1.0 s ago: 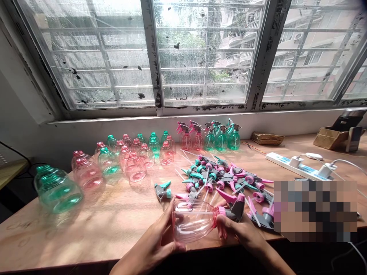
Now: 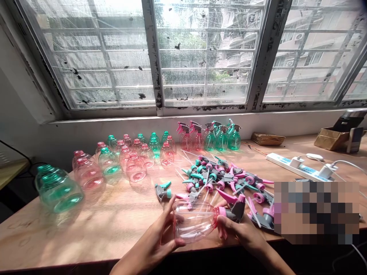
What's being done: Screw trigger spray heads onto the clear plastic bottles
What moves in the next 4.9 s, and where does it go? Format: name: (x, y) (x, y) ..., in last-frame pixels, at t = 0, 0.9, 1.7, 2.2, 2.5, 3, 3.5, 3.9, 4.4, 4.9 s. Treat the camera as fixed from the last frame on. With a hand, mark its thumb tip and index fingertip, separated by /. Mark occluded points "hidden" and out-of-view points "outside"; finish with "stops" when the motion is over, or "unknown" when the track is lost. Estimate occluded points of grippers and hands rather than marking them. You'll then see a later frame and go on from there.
right hand: (218, 216)/(217, 221) (218, 216)/(219, 226) (218, 216)/(221, 228) (217, 216)/(220, 228) (218, 216)/(217, 219) (218, 216)/(219, 225) (218, 217)/(217, 215) (217, 217)/(217, 219) (218, 216)/(215, 216) (218, 217)/(215, 213)

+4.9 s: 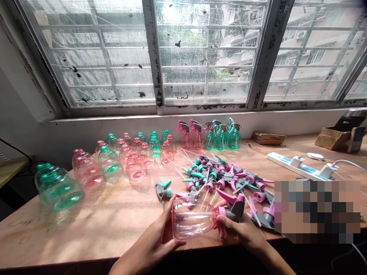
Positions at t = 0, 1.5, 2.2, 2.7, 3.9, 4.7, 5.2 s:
right hand: (218, 216)/(214, 212) (217, 216)/(216, 220) (217, 216)/(216, 220) (217, 216)/(216, 226) stops

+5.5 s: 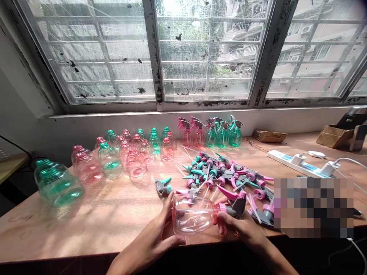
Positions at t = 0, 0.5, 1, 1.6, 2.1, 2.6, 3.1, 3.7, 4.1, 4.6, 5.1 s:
right hand: (217, 212)/(216, 213) (217, 212)/(215, 214) (220, 209)/(218, 211) (221, 209)/(219, 208) (221, 208)/(220, 207) (220, 209)/(221, 209) (220, 209)/(220, 209) (221, 209)/(221, 209) (221, 209)/(220, 206) (221, 210)/(219, 211) (220, 210)/(217, 211)

